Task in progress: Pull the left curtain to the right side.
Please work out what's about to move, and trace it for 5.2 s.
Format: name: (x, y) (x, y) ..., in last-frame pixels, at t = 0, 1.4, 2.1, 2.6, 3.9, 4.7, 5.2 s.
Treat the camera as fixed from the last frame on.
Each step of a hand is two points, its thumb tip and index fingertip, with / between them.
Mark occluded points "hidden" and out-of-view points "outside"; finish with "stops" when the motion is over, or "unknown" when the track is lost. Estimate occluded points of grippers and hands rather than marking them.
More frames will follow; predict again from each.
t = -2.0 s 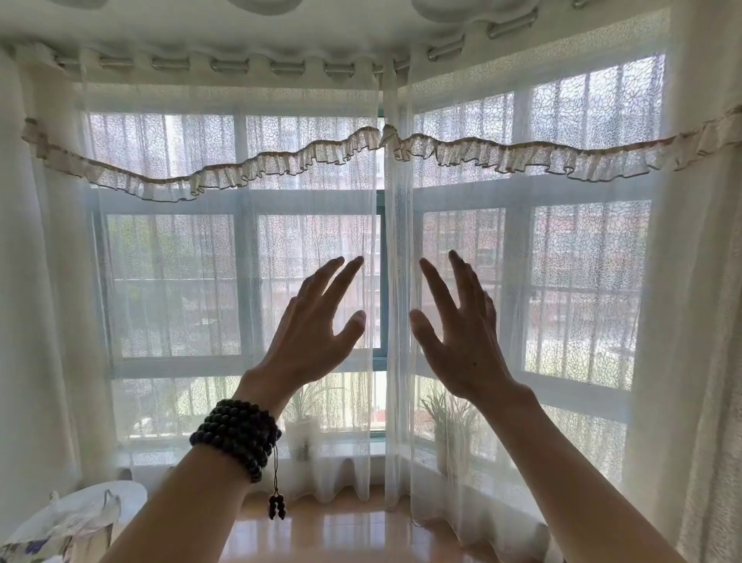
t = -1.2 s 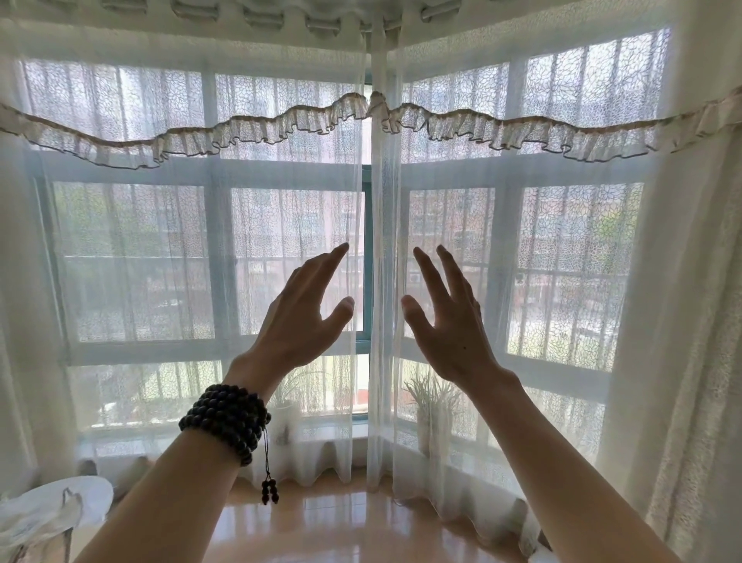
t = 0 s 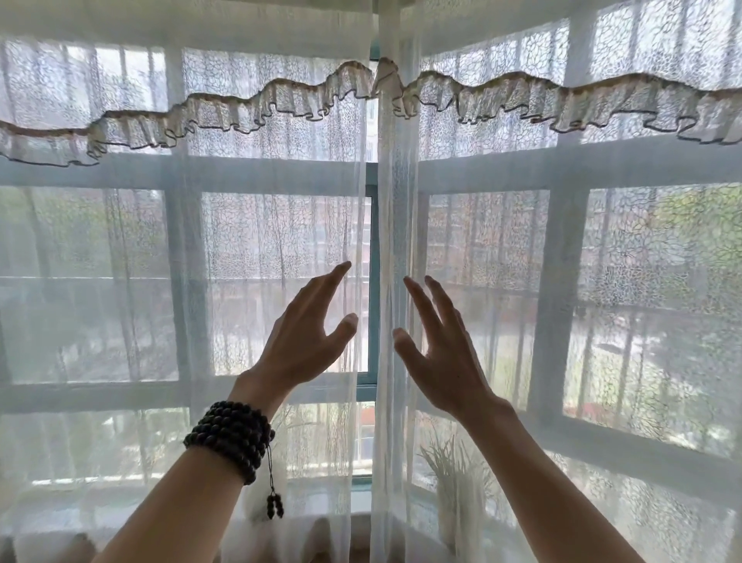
sheer lace curtain with ruffle: (180, 267) (180, 267) (294, 209) (269, 204) (227, 200) (164, 202) (138, 198)
left hand: (354, 312)/(347, 258) (337, 256)/(332, 229) (337, 239)/(321, 208) (297, 224)/(273, 198) (251, 237)/(238, 219) (180, 234)/(165, 219) (170, 239)/(126, 215)
right hand: (395, 328)/(407, 275) (350, 247)/(359, 230) (336, 221)/(356, 203) (307, 218)/(325, 201) (251, 202)/(266, 187) (170, 201)/(195, 184) (132, 197)/(162, 174)

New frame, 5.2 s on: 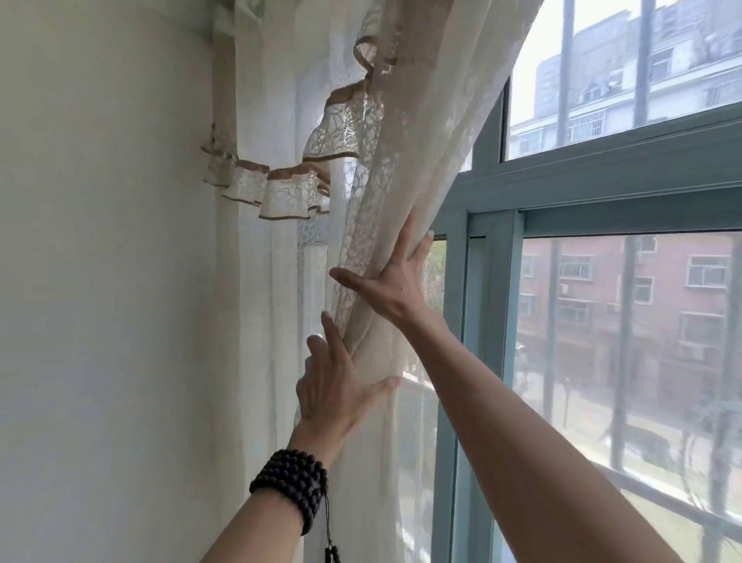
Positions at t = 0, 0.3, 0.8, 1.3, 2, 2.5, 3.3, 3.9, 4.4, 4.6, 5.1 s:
sheer lace curtain with ruffle: (348, 273) (334, 260) (324, 259) (297, 257) (264, 258) (254, 257) (230, 256) (221, 261) (220, 260) (221, 260) (223, 255)
left hand: (404, 377)/(324, 312) (368, 362)/(296, 302) (331, 334)/(295, 285) (321, 325)/(265, 299) (257, 305)/(251, 304) (264, 305)/(230, 298) (236, 302)/(214, 296) (224, 298)/(203, 292) (224, 297)/(193, 277) stops
right hand: (329, 273)/(412, 207) (315, 270)/(385, 208) (318, 269)/(366, 215) (290, 271)/(328, 223) (250, 251)/(275, 233) (235, 262)/(270, 234) (217, 263)/(245, 242) (205, 259)/(231, 243) stops

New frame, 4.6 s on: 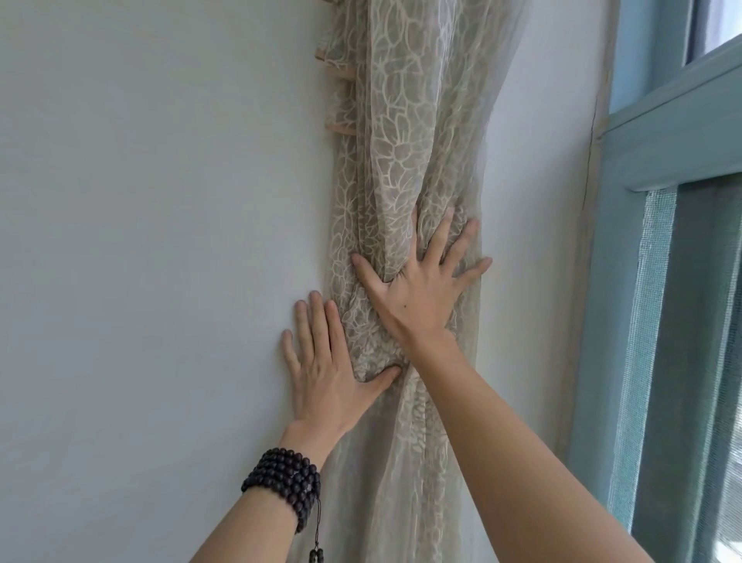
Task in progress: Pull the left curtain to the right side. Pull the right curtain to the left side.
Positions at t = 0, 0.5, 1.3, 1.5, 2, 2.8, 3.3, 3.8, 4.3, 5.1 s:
sheer lace curtain with ruffle: (400, 255) (402, 239) (424, 269) (429, 271) (420, 280) hidden hidden hidden hidden hidden
left hand: (397, 365)/(323, 303) (403, 367)/(329, 305) (440, 458)/(323, 357) (437, 494)/(312, 364) outside/(259, 441) unknown
right hand: (357, 256)/(416, 207) (356, 253)/(425, 200) (351, 323)/(469, 221) (342, 348)/(484, 231) (311, 528)/(546, 300) unknown

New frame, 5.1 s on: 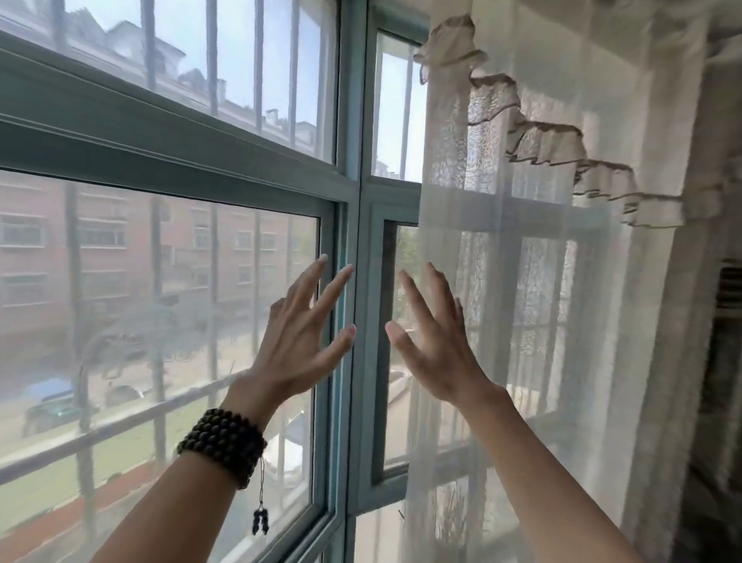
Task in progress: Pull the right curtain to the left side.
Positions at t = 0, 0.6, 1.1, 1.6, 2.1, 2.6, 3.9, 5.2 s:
sheer lace curtain with ruffle: (533, 290) (533, 290) (469, 254) (465, 254) (490, 258) (490, 261) (576, 269) (636, 264)
left hand: (354, 324)/(346, 263) (454, 315)/(422, 267) (445, 317)/(411, 278) (483, 316)/(453, 277) (510, 314)/(484, 277) (504, 316)/(480, 276) (564, 308)/(553, 310) (646, 304)/(606, 282)
right hand: (392, 322)/(403, 267) (479, 306)/(489, 267) (458, 291)/(464, 259) (467, 277)/(478, 245) (482, 277)/(493, 244) (485, 264)/(487, 235) (564, 269)/(585, 260) (614, 269)/(657, 259)

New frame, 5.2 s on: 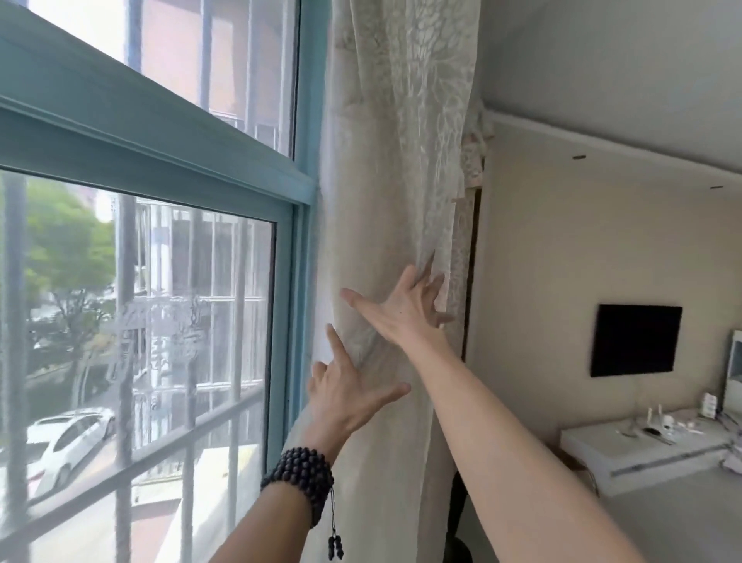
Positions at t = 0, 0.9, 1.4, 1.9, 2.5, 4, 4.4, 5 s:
sheer lace curtain with ruffle: (388, 279) (448, 282) (444, 278) (444, 273) (435, 269) (440, 288) (444, 290) (451, 292)
left hand: (413, 382)/(324, 324) (467, 359)/(416, 316) (459, 337)/(419, 303) (461, 328)/(427, 295) (441, 329)/(414, 302) (430, 357)/(391, 320) (426, 371)/(384, 326) (380, 379)/(354, 323)
right hand: (341, 291)/(413, 263) (423, 294)/(471, 270) (425, 285)/(456, 267) (426, 277)/(451, 261) (417, 290)/(436, 274) (409, 322)/(423, 286) (410, 334)/(431, 291) (398, 356)/(417, 306)

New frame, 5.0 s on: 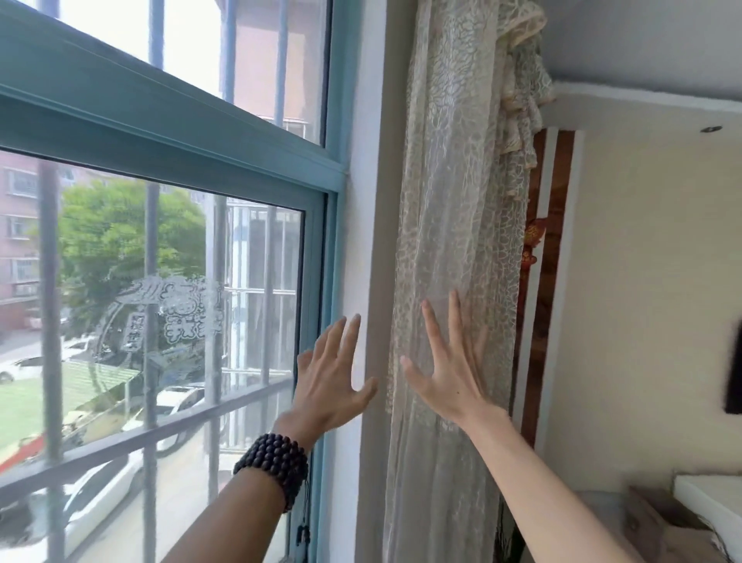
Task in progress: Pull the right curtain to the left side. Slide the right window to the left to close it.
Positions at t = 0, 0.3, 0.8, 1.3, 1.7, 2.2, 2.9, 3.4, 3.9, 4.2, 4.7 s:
left hand: (379, 376)/(355, 313) (330, 377)/(313, 314) (217, 373)/(195, 310) (122, 385)/(82, 314) (32, 446)/outside (32, 508)/outside outside outside (73, 478)/(47, 420) (107, 449)/(87, 387) (129, 421)/(87, 326)
right hand: (402, 353)/(428, 297) (360, 363)/(386, 304) (241, 374)/(264, 309) (145, 383)/(162, 311) (39, 429)/(19, 350) (40, 414)/outside outside outside (55, 387)/(28, 334) (105, 373)/(96, 330) (175, 344)/(173, 317)

